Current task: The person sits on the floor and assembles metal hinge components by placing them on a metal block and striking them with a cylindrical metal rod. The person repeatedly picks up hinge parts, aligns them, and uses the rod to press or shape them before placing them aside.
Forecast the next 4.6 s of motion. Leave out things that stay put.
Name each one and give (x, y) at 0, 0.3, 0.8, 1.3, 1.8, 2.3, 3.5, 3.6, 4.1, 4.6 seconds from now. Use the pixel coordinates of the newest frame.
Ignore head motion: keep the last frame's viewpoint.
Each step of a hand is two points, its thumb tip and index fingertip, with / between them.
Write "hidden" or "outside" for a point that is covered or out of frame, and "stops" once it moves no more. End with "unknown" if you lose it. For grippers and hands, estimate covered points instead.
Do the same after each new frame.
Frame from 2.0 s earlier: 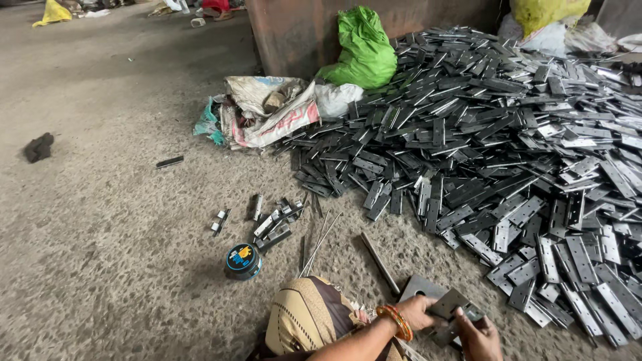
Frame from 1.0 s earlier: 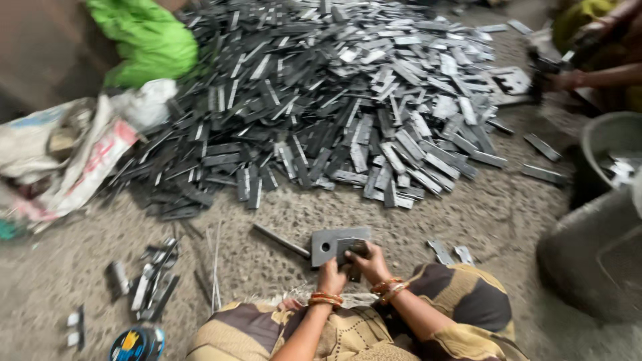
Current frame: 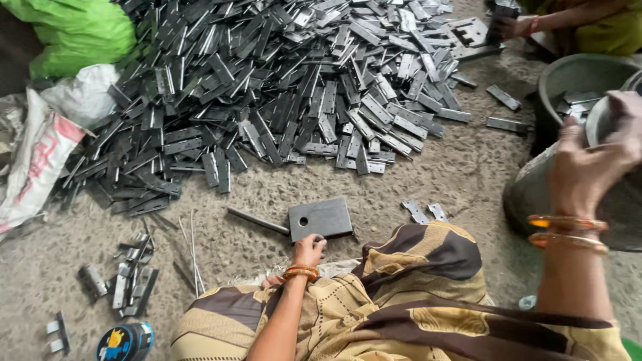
steel hinge: hidden hidden (303, 143) (303, 143) (301, 157) (278, 150) (323, 201) (325, 201) (330, 215) (335, 218)
left hand: (324, 242)/(323, 240) (330, 241)/(326, 238) (323, 210)/(318, 207) (315, 159)/(304, 145) (301, 169)/(291, 164) (284, 167)/(285, 168) (311, 212)/(318, 216) (312, 215)/(318, 218) (315, 220)/(314, 221) (309, 183)/(305, 170)

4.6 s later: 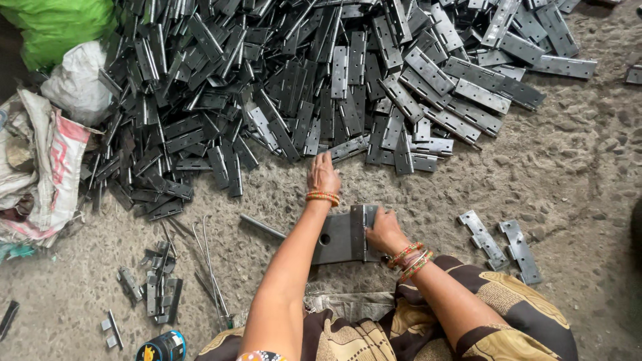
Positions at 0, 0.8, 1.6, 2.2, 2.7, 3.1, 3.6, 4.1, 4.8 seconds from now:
steel hinge: (362, 233) (367, 234) (360, 233) (367, 246) (367, 246) (367, 246) hidden hidden hidden
steel hinge: (347, 149) (329, 192) (321, 222) (347, 218) (343, 227) (350, 231) (357, 230) (361, 242) (361, 242)
steel hinge: hidden hidden hidden hidden hidden hidden hidden (281, 142) (294, 196)
left hand: (335, 172)/(328, 155) (317, 194)/(316, 194) (320, 243)/(312, 239) (339, 232)/(336, 228) (329, 232)/(340, 232) (352, 245)/(344, 244) (322, 196)/(314, 191) (299, 156)/(278, 149) (293, 201)/(296, 199)
right hand: (365, 229)/(381, 210) (367, 218)/(371, 208) (360, 211)/(362, 204) (345, 220)/(348, 207) (349, 219)/(344, 207) (364, 219)/(374, 203) (368, 218)/(376, 199) (370, 214)/(374, 196) (367, 210)/(366, 194)

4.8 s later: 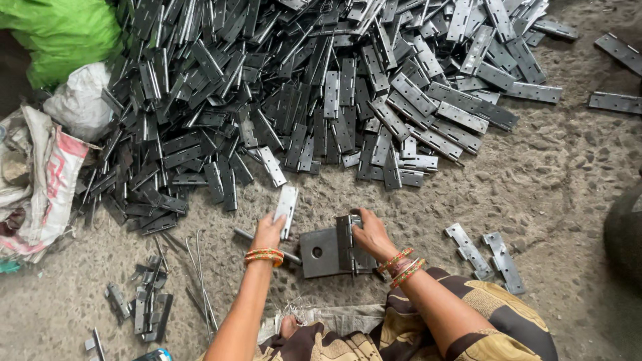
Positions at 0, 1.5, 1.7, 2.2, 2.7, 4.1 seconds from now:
steel hinge: (286, 211) (331, 227) (328, 230) (328, 239) (336, 238) (328, 231)
steel hinge: (306, 153) (306, 153) (306, 153) (306, 153) (306, 153) (292, 154)
left hand: (284, 214)/(287, 213) (328, 243)/(332, 238) (328, 239)/(329, 240) (327, 247)/(334, 245) (335, 247)/(329, 235) (305, 176)/(286, 161)
right hand: (356, 224)/(355, 209) (333, 233)/(334, 220) (336, 233)/(334, 226) (343, 237)/(342, 228) (364, 233)/(366, 217) (357, 273)/(337, 219)

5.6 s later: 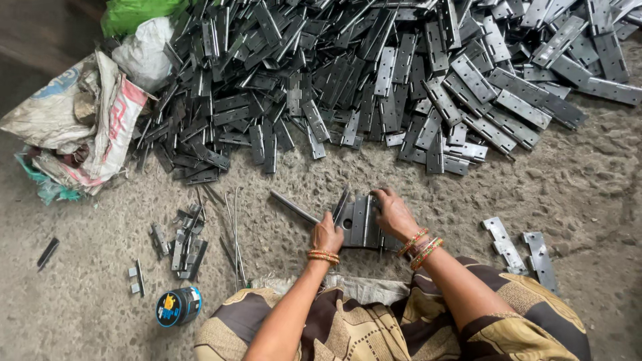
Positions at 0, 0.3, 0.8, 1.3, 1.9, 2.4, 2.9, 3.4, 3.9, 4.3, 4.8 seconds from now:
steel hinge: (340, 207) (363, 205) (359, 213) (367, 222) stops
steel hinge: (315, 120) (315, 120) (315, 120) (315, 120) (311, 123) (304, 191) (250, 151) (340, 209) (371, 192) (361, 205) (372, 229)
left hand: (336, 228)/(330, 223) (365, 223)/(353, 219) (355, 219)/(357, 220) (356, 210)/(347, 207) (324, 159)/(304, 141) (304, 209)/(300, 211) (276, 181)/(271, 172) (341, 230)/(332, 228) (372, 217)/(370, 208) (369, 224)/(366, 218) (377, 249)/(373, 234)
right hand: (375, 212)/(375, 192) (365, 203)/(369, 199) (380, 206)/(379, 192) (392, 207)/(393, 192) (395, 203)/(395, 188) (393, 202)/(392, 188) (397, 194)/(394, 178) (387, 203)/(383, 190) (374, 191)/(372, 191) (377, 198)/(364, 204) (403, 211)/(390, 219)

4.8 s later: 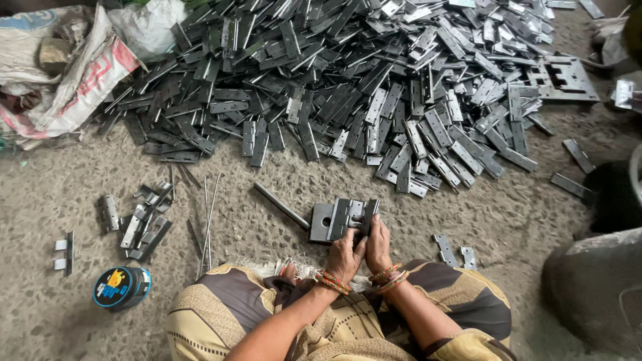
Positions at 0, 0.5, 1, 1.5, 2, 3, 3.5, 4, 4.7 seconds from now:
steel hinge: (347, 218) (349, 222) (347, 220) (340, 222) (365, 222) hidden hidden hidden hidden
steel hinge: (369, 218) (402, 226) (397, 219) stops
stack of metal hinges: hidden hidden hidden hidden hidden (370, 213) (365, 213) (357, 208) (354, 214)
left hand: (367, 238)/(362, 227) (335, 230)/(328, 222) (350, 233)/(328, 216) (342, 230)/(334, 222) (365, 232)/(353, 219) (367, 227)/(349, 217) (362, 224)/(343, 213) (349, 215)/(340, 195) (342, 220)/(341, 206)
right hand: (378, 217)/(364, 224) (402, 217)/(413, 217) (373, 218)/(382, 219) (371, 224)/(375, 222) (375, 217)/(378, 224) (362, 217)/(381, 217) (357, 218)/(369, 215) (349, 215)/(353, 195) (344, 225)/(343, 206)

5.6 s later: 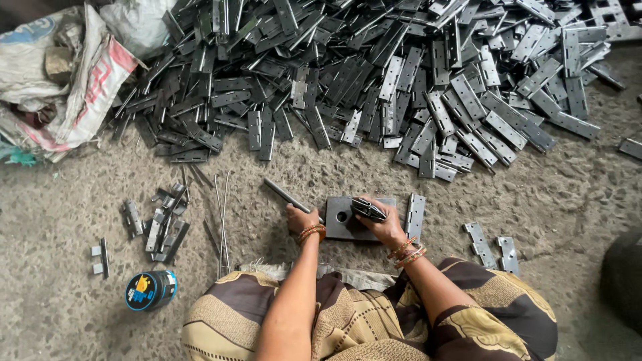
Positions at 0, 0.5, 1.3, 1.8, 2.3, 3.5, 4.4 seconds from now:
cylindrical metal rod: (291, 200) (293, 201) (374, 209) (86, 259) (346, 176) (365, 199) (357, 202)
stack of metal hinges: (368, 210) (369, 200) (366, 201) (361, 201) (358, 202) (358, 201) (367, 197)
left hand: (315, 207)/(292, 206) (296, 199)/(302, 207) (359, 219)/(352, 209) (108, 273)/(146, 227) (330, 205)/(330, 200) (343, 221)/(339, 209) (345, 228)/(341, 219)
right hand: (358, 218)/(357, 200) (361, 210)/(361, 191) (356, 206)/(357, 186) (353, 208)/(353, 190) (353, 205)/(354, 188) (350, 211)/(350, 196) (356, 210)/(357, 196)

